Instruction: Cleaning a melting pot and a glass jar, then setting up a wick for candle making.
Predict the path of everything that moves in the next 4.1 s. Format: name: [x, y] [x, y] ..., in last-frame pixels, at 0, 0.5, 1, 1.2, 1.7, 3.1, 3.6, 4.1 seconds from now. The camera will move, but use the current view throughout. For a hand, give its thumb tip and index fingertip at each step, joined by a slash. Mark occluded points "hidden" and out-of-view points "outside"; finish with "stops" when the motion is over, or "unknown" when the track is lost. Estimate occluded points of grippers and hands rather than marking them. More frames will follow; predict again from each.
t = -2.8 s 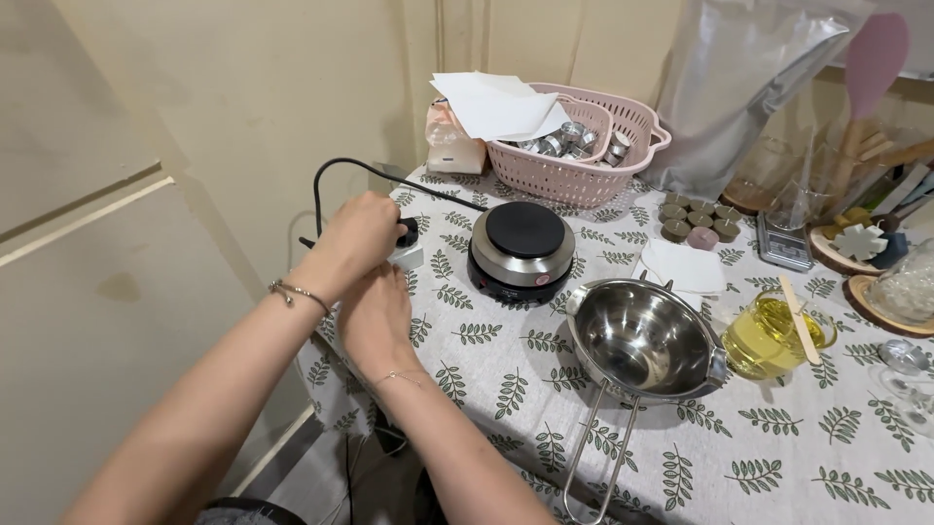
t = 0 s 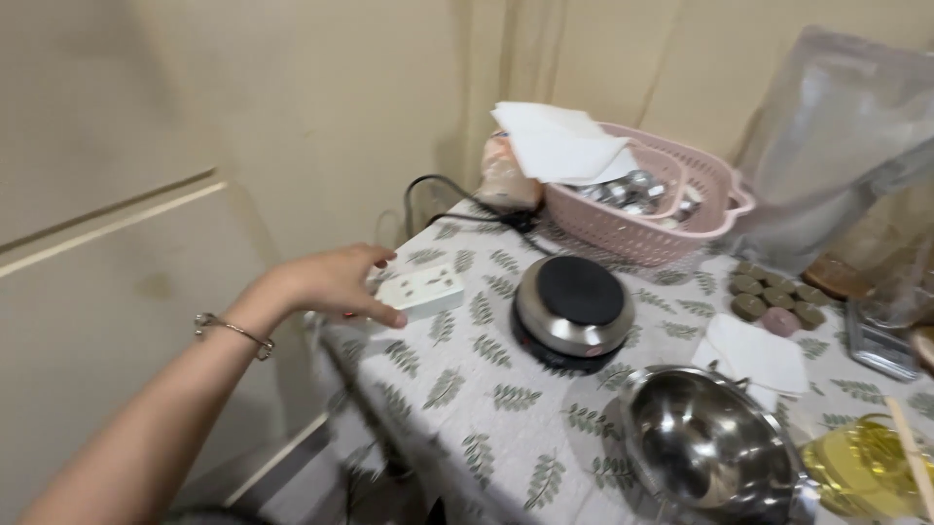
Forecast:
white power strip: [410, 295] [382, 313] [368, 321] [364, 316] [130, 507] hidden hidden hidden
steel melting pot with wire handle: [706, 445] [706, 445] [706, 445] [706, 445] [706, 445] [706, 445] [706, 445] [705, 516]
left hand: [409, 292]/[400, 251] [347, 352]/[338, 317] [335, 354]/[322, 328] [343, 363]/[311, 315] outside outside outside [502, 406]/[491, 383]

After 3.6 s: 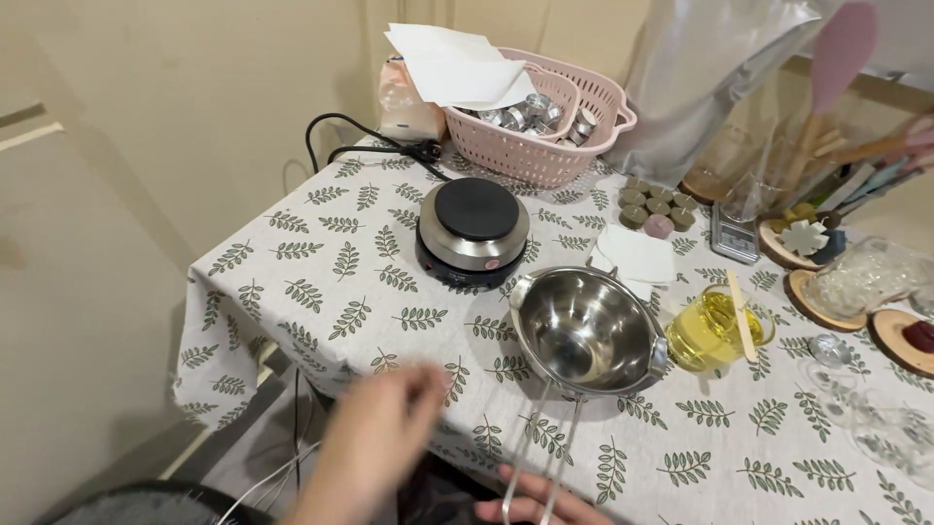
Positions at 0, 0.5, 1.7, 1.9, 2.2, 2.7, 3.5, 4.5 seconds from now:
small electric hot plate: [471, 230] [471, 230] [471, 230] [471, 230] [471, 230] [471, 230] [432, 208] [387, 224]
steel melting pot with wire handle: [585, 332] [594, 341] [597, 318] [612, 292] [607, 284] stops
left hand: [453, 388]/[456, 396] [421, 282]/[410, 266] [427, 282]/[409, 267] [423, 280]/[408, 267] [419, 281]/[407, 267] [407, 273]/[393, 264] [377, 240]/[368, 231] [331, 258]/[325, 245]
right hand: [528, 514]/[501, 474] [519, 493]/[487, 460] [590, 455]/[570, 477] [594, 416]/[566, 429] [450, 445]/[452, 396] [469, 302]/[485, 290] [438, 261]/[450, 263] [393, 284]/[410, 290]

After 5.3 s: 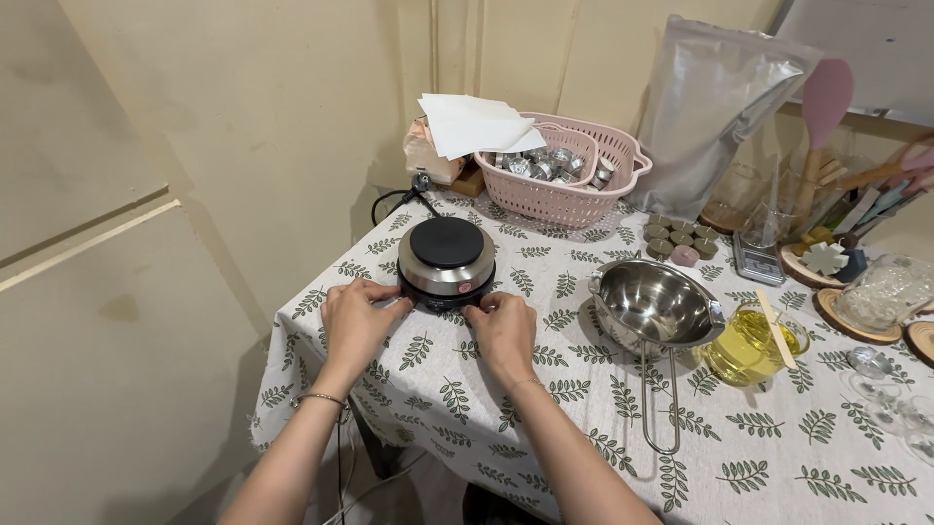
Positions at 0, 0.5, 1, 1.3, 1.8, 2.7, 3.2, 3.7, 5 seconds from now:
small electric hot plate: [445, 262] [439, 258] [424, 240] [419, 235] [412, 232] stops
steel melting pot with wire handle: [655, 308] [655, 308] [655, 308] [655, 308] [655, 308] [635, 288] [473, 180] [503, 244] [497, 245]
left hand: [409, 305]/[397, 295] [409, 302]/[396, 292] [402, 285]/[385, 280] [399, 280]/[381, 276] [402, 275]/[383, 271] [360, 291]/[339, 272] [336, 296]/[312, 275] [378, 273]/[359, 260] [674, 313]/[673, 293]
right hand: [468, 307]/[481, 307] [464, 300]/[473, 298] [455, 279]/[460, 276] [454, 274]/[457, 275] [502, 366]/[514, 353] [631, 354]/[608, 362] [464, 244]/[456, 254] [476, 291]/[471, 301] [877, 400]/[870, 385]

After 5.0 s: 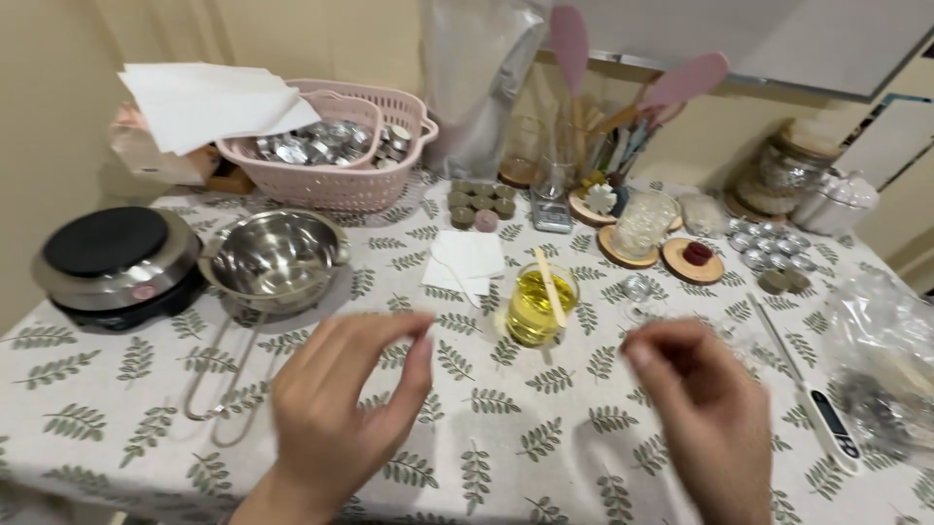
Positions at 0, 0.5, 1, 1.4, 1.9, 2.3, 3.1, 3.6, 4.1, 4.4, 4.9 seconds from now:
left hand: [422, 339]/[415, 317] [491, 268]/[488, 268] [493, 275]/[489, 262] [477, 273]/[485, 269] [473, 282]/[473, 271] [469, 268]/[472, 256] [463, 263]/[447, 246] [469, 275]/[447, 244] [482, 283]/[456, 226] stops
right hand: [623, 358]/[618, 343] [665, 274]/[653, 270] [639, 291]/[639, 292] [657, 294]/[649, 310] [666, 286]/[653, 293] [682, 282]/[665, 282] [665, 285]/[661, 273] [666, 285]/[671, 260] [679, 284]/[749, 219] [778, 259]/[821, 217] [667, 284]/[659, 277]

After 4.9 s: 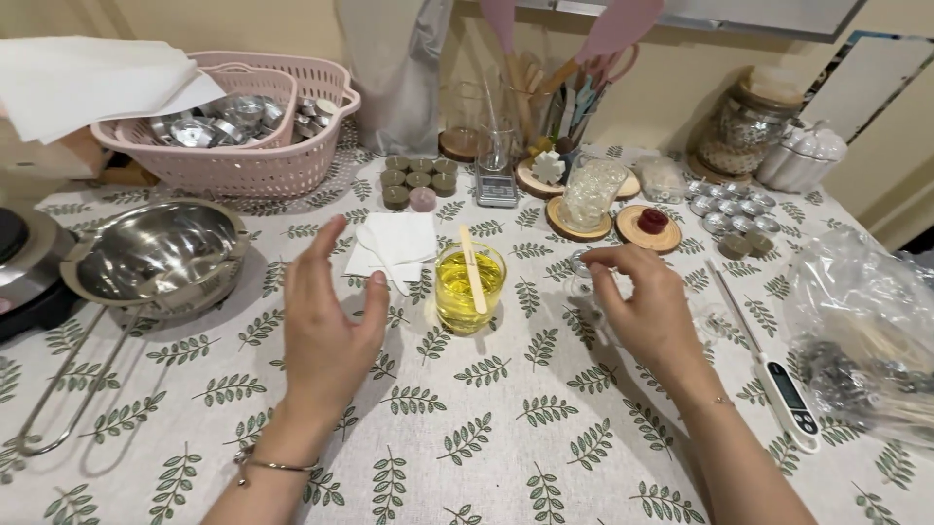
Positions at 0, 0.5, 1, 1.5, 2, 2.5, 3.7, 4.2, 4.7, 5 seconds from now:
left hand: [377, 276]/[329, 217] [377, 282]/[338, 228] [379, 284]/[342, 233] [355, 269]/[309, 218] [364, 274]/[313, 219] [368, 275]/[336, 205] [370, 279]/[300, 215] [380, 260]/[368, 227] [396, 260]/[371, 234] [389, 240]/[369, 217]
right hand: [598, 266]/[591, 258] [606, 264]/[597, 248] [599, 270]/[590, 248] [587, 272]/[574, 263] [587, 273]/[572, 255] [587, 277]/[579, 255] [568, 286]/[582, 222] [580, 263]/[582, 228] [459, 194]/[456, 165] [434, 189]/[446, 159]

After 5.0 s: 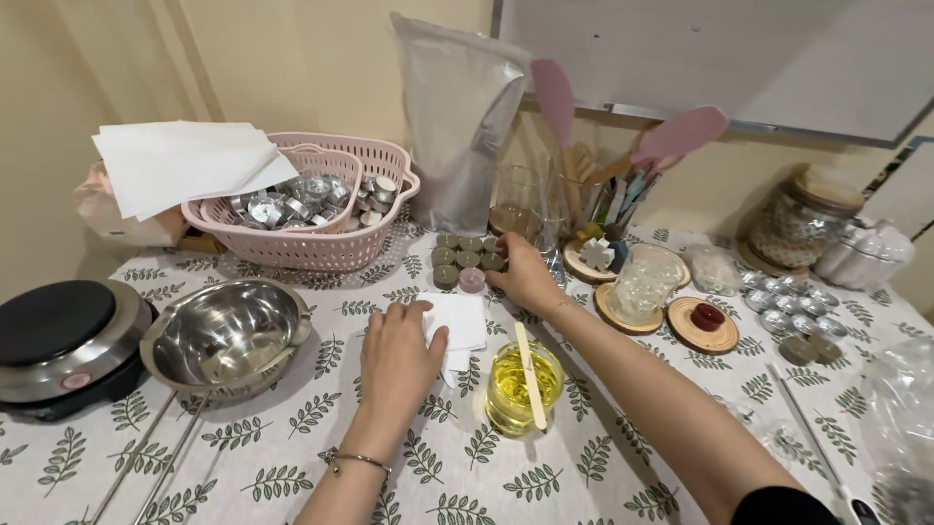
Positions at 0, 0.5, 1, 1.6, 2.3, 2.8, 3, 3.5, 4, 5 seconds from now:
clear plastic tealight cup: hidden hidden hidden [693, 409] [700, 403] [649, 348] [440, 293] [353, 347] [335, 347] [385, 325]
white candle wick: [436, 356] [436, 356] [436, 356] [436, 356] [436, 356] [436, 356] [438, 358] [445, 364] [482, 362] [562, 359]
left hand: [443, 334]/[424, 309] [454, 313]/[437, 279] [710, 450]/[704, 415] [688, 446]/[659, 377] [708, 440]/[673, 377] [704, 389]/[646, 312] [491, 321]/[448, 268] [377, 347]/[348, 312] [358, 341]/[332, 311] [397, 333]/[379, 304]
right hand: [486, 276]/[499, 246] [573, 273]/[574, 245] [748, 421]/[744, 392] [689, 398]/[686, 390] [720, 417]/[715, 407] [684, 341]/[672, 324] [509, 264]/[507, 237] [425, 336]/[438, 329] [447, 249]/[462, 253] [470, 318]/[482, 318]

